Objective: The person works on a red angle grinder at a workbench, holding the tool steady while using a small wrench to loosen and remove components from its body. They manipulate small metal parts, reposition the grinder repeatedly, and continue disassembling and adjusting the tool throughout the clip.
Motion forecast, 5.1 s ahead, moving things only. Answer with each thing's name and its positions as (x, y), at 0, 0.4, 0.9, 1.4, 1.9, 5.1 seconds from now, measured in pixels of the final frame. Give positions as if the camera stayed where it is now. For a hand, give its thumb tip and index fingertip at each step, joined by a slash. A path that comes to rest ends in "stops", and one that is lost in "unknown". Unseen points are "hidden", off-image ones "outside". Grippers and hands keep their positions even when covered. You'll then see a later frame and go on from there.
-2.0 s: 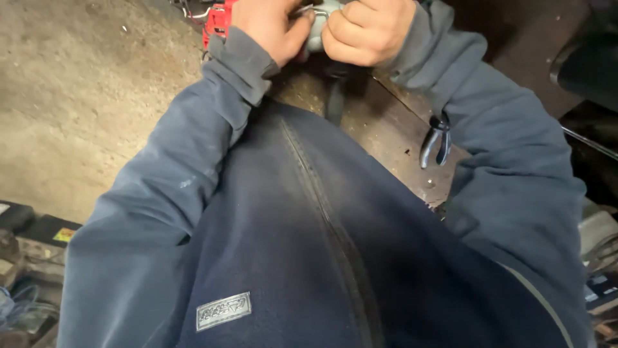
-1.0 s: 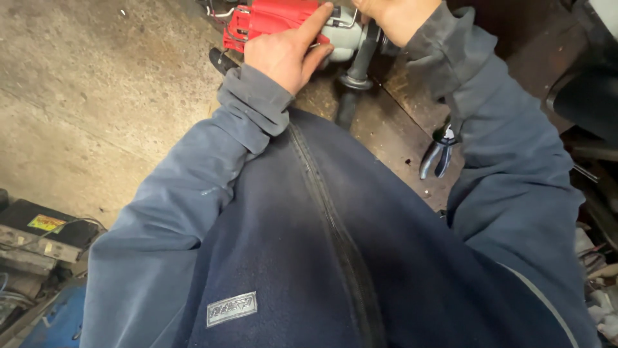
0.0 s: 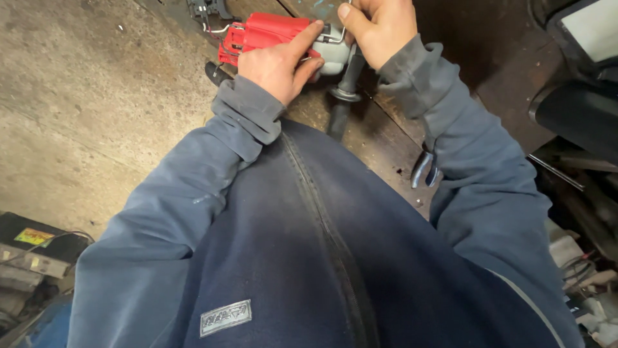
silver hex key: (344, 31) (322, 59) (342, 32) (341, 36) (340, 35) hidden
left hand: (320, 62)/(317, 21) (318, 61)/(316, 22) (320, 63)/(319, 23) (319, 64)/(318, 24) (320, 64)/(319, 23) (327, 96)/(324, 38)
right hand: (343, 10)/(349, 31) (341, 76)/(331, 70) (344, 15)/(346, 30) (340, 19)/(343, 25) (338, 17)/(339, 22) unknown

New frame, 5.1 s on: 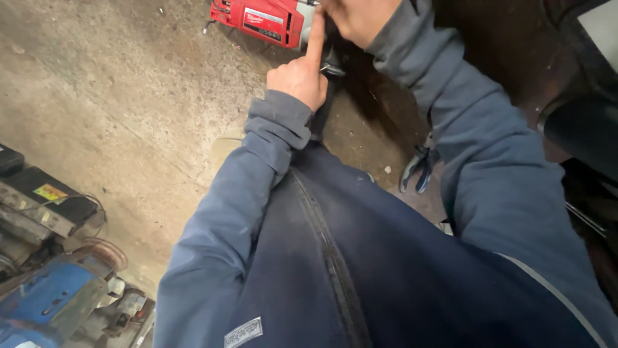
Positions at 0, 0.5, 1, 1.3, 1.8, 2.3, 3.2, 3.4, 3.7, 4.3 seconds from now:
red and grey power drill: (285, 21) (289, 22) (298, 29) (299, 46) (299, 53) (299, 48) (302, 51) (307, 52) (304, 53) (301, 53)
long thin metal screw: hidden hidden (312, 121) (283, 136) (285, 133) stops
left hand: (315, 76)/(313, 11) (321, 109)/(309, 56) (323, 130)/(305, 120) (290, 142)/(280, 134) (295, 138)/(283, 129) (299, 136)/(287, 121) stops

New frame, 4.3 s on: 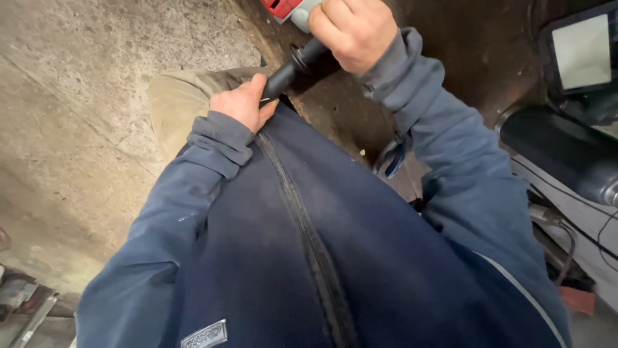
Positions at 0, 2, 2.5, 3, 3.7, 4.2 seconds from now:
red and grey power drill: (292, 6) (284, 13) outside outside stops

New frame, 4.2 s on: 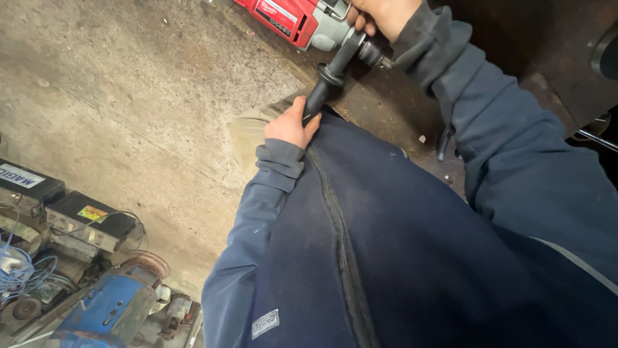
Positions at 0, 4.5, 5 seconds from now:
red and grey power drill: (301, 19) (310, 37) (329, 38)

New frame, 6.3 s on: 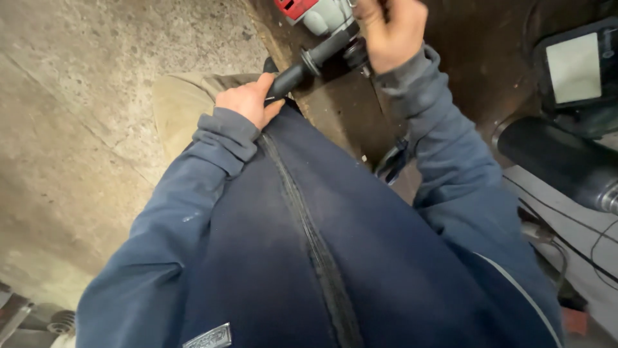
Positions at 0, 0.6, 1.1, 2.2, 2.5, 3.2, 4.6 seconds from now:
red and grey power drill: (305, 7) (307, 14) (306, 14) (308, 18) (308, 11) outside outside
silver hex key: (353, 10) (351, 8) hidden hidden (352, 4) (342, 65) (342, 21)
long thin metal screw: (270, 98) (271, 99) (270, 95) (271, 98) (273, 96) hidden outside
left hand: (282, 100)/(270, 83) (281, 103)/(269, 85) (282, 101)/(268, 84) (282, 101)/(270, 85) (283, 101)/(271, 83) (306, 87)/(300, 69) outside
right hand: (360, 1)/(359, 4) outside/(362, 7) (341, 25)/(334, 17) outside/(363, 6) outside/(359, 2) (359, 44)/(353, 48) (326, 9)/(331, 15)

